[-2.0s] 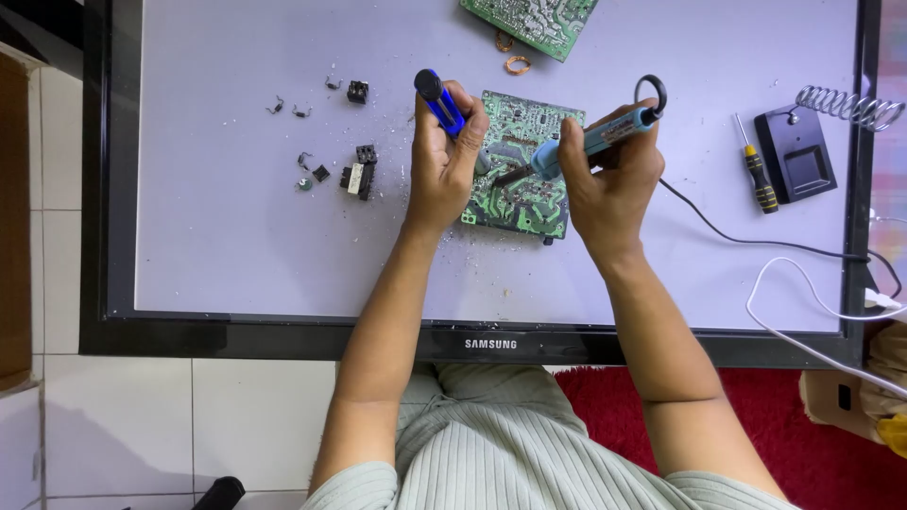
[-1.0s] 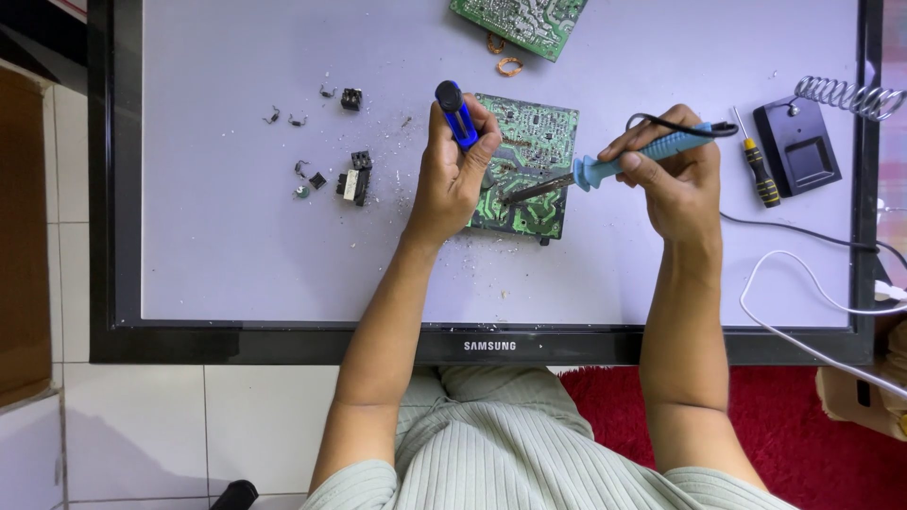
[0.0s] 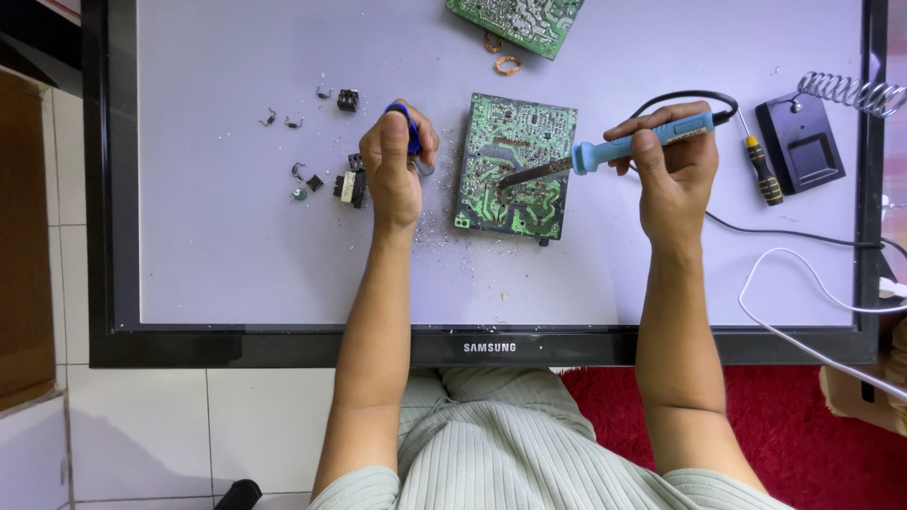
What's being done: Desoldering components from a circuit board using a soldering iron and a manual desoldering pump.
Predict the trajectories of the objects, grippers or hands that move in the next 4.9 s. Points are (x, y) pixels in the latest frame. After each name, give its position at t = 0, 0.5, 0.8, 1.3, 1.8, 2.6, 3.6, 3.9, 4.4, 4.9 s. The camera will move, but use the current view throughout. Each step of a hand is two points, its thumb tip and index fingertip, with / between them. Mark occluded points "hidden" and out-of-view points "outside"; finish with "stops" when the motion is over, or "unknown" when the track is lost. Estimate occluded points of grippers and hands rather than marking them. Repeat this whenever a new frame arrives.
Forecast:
blue desoldering pump: (411, 140) (417, 116) (413, 114) (402, 117) (437, 141) (440, 146) (394, 132) (388, 126) (387, 123) (423, 128)
light blue soldering iron: (599, 154) (599, 141) (591, 145) (601, 143) (632, 137) (649, 150) (607, 158) (604, 160) (601, 161) (595, 166)
green circuit board with dark edges: (516, 167) (516, 167) (516, 167) (516, 167) (516, 167) (535, 151) (499, 152) stops
left hand: (390, 116)/(432, 149) (424, 112)/(445, 102) (420, 111)/(442, 110) (409, 112)/(426, 105) (464, 138)/(453, 117) (478, 140)/(473, 129) (424, 104)/(410, 98) (414, 112)/(393, 91) (412, 108)/(385, 94) (454, 128)/(431, 102)
right hand: (640, 127)/(648, 122) (622, 125)/(657, 113) (615, 125)/(647, 114) (631, 120)/(657, 115) (672, 110)/(693, 113) (699, 128)/(714, 118) (633, 144)/(664, 129) (631, 146)/(664, 132) (629, 145)/(662, 132) (615, 152)/(646, 140)

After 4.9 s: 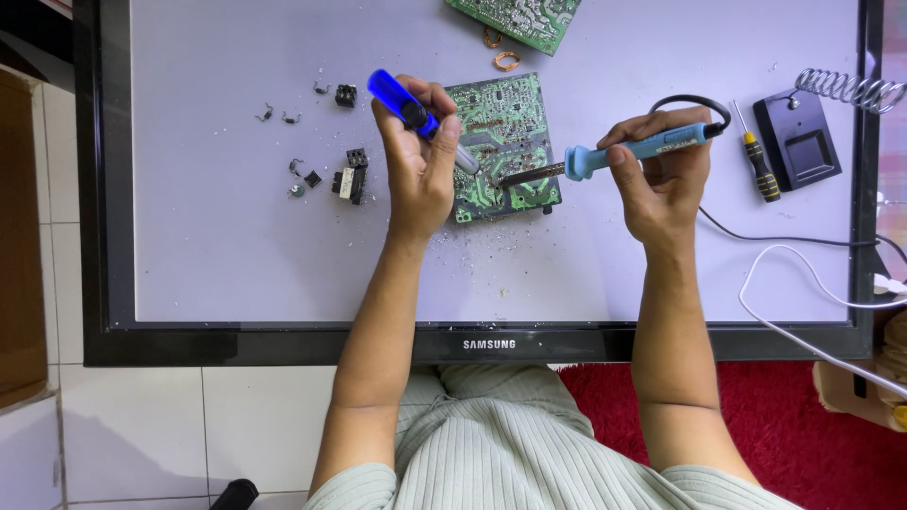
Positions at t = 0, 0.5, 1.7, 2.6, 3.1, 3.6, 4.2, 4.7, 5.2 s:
blue desoldering pump: (422, 122) (440, 123) (477, 135) (410, 136) (431, 118) (422, 113) (421, 131) (424, 118) (401, 107)
light blue soldering iron: (594, 160) (591, 169) (624, 147) (632, 164) (614, 150) (605, 154) (568, 142) (596, 126) (605, 139)
left hand: (453, 121)/(430, 95) (468, 121)/(448, 98) (506, 136)/(492, 117) (378, 126)/(430, 139) (433, 114)/(460, 132) (430, 110)/(449, 114) (418, 112)/(444, 136) (434, 115)/(455, 129) (407, 104)/(426, 102)
right hand: (614, 146)/(646, 133) (600, 163)/(634, 149) (647, 124)/(679, 127) (655, 128)/(675, 125) (643, 128)/(665, 124) (625, 133)/(651, 129) (559, 132)/(583, 128) (606, 96)/(638, 94) (612, 114)/(647, 108)

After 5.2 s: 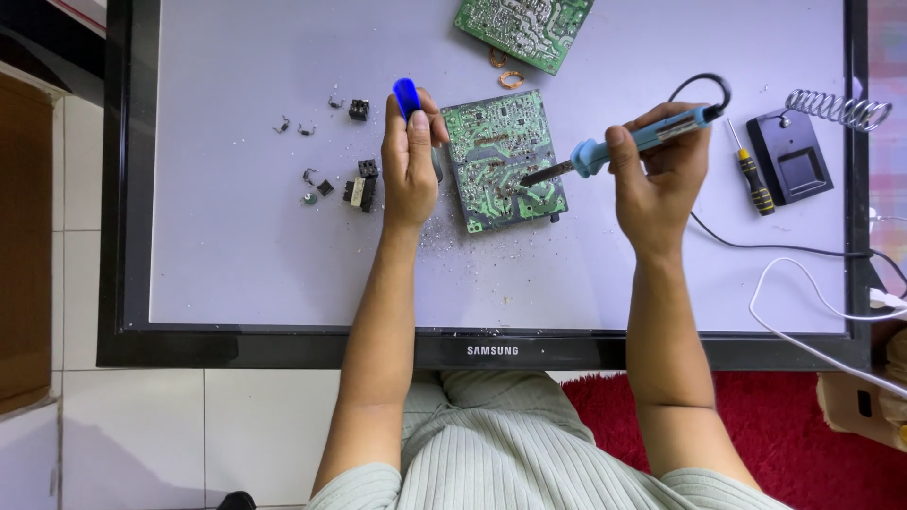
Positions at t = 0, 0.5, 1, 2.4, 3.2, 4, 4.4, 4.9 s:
blue desoldering pump: (414, 119) (413, 123) (411, 123) (475, 131) (503, 139) (494, 139) (485, 124) (472, 124)
light blue soldering iron: (605, 152) (599, 154) (599, 155) (621, 159) (629, 164) (614, 135) (610, 125) (612, 139)
left hand: (419, 116)/(437, 115) (436, 117)/(428, 104) (434, 115)/(426, 102) (507, 132)/(491, 113) (526, 140)/(524, 124) (497, 121)/(510, 160) (493, 120)/(515, 118) (498, 121)/(500, 110)
right hand: (612, 128)/(645, 123) (609, 132)/(637, 130) (607, 133)/(636, 130) (652, 136)/(670, 145) (660, 131)/(675, 137) (618, 78)/(639, 113) (652, 51)/(639, 92) (620, 87)/(633, 116)

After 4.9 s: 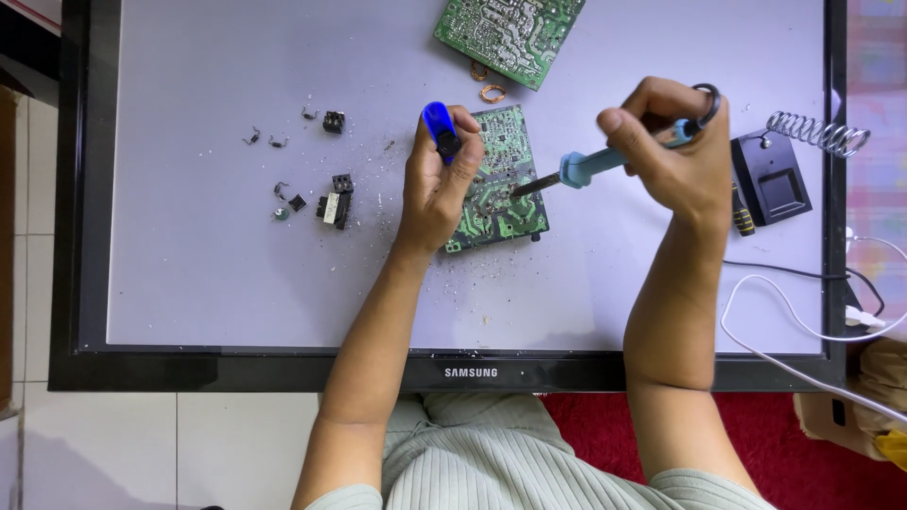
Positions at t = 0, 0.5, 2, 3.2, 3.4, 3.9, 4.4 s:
blue desoldering pump: (448, 146) (442, 140) (421, 132) (451, 129) (461, 133) (453, 136) (465, 153)
light blue soldering iron: (592, 164) (575, 139) (562, 159) (599, 177) (600, 171) (597, 159) (588, 139)
left hand: (475, 144)/(478, 132) (474, 144)/(464, 120) (447, 128)/(431, 114) (478, 127)/(462, 111) (487, 130)/(475, 117) (487, 137)/(476, 120) (466, 145)/(486, 177)
right hand: (601, 113)/(614, 141) (623, 65)/(593, 120) (589, 99)/(580, 151) (603, 162)/(609, 173) (601, 154)/(609, 167) (598, 127)/(609, 149) (620, 71)/(619, 126)

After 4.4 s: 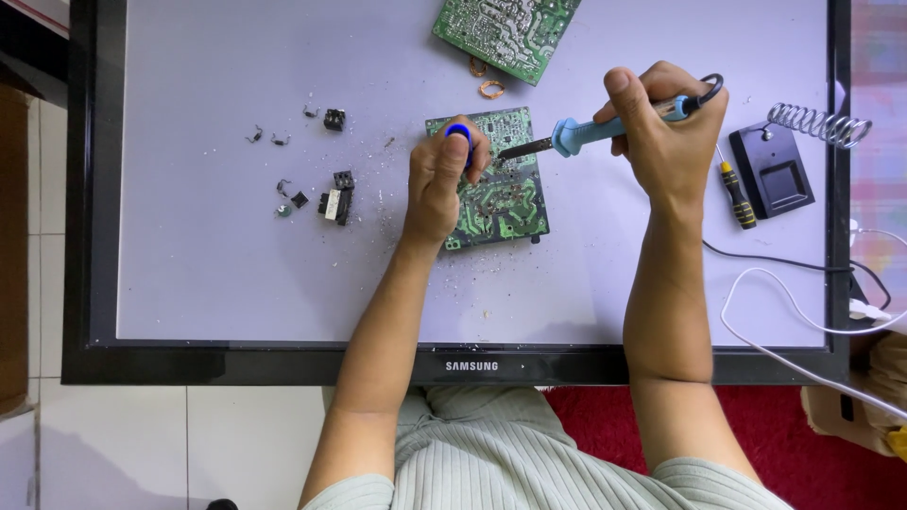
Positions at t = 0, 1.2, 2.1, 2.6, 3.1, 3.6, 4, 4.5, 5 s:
blue desoldering pump: (461, 149) (444, 124) (468, 118) (470, 119) (467, 147) (488, 132) (469, 114) (453, 93) (482, 95)
light blue soldering iron: (584, 133) (581, 136) (595, 128) (600, 135) (598, 139) (595, 133) (592, 130) (574, 157) (597, 142)
left hand: (461, 141)/(482, 172) (479, 125)/(463, 100) (494, 112)/(482, 96) (495, 123)/(489, 104) (458, 130)/(483, 173) (494, 134)/(516, 134) (478, 120)/(499, 121) (488, 92)/(471, 65) (511, 95)/(505, 74)
right hand: (614, 65)/(615, 120) (632, 67)/(614, 119) (646, 54)/(635, 117) (646, 57)/(644, 125) (641, 61)/(643, 127) (638, 59)/(626, 126) (636, 58)/(622, 115) (565, 118)/(580, 165) (631, 68)/(631, 129)

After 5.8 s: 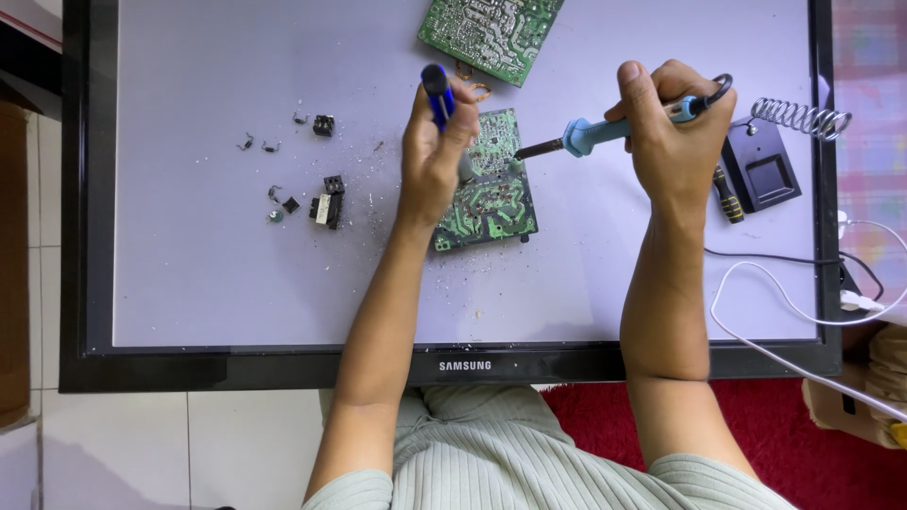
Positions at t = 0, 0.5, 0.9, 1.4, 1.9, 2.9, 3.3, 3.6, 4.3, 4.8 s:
blue desoldering pump: (445, 113) (447, 143) (466, 127) (426, 126) (443, 123) (449, 124) (452, 124) (442, 119) (469, 107) (487, 104)
light blue soldering iron: (595, 133) (598, 127) (593, 123) (595, 125) (591, 125) (575, 114) (574, 86) (571, 100) (596, 163) (594, 159)
left hand: (471, 112)/(476, 109) (441, 129)/(466, 164) (472, 129)/(497, 123) (427, 114)/(450, 115) (447, 122)/(469, 125) (453, 123)/(475, 126) (458, 123)/(479, 127) (447, 117)/(470, 121) (492, 103)/(486, 92) (508, 105)/(511, 94)
right hand: (629, 60)/(637, 122) (638, 54)/(637, 113) (635, 50)/(630, 107) (644, 50)/(650, 85) (646, 50)/(666, 80) (626, 39)/(595, 89) outside/(602, 41) (613, 20)/(592, 76) (627, 107)/(612, 152) (604, 107)/(605, 150)

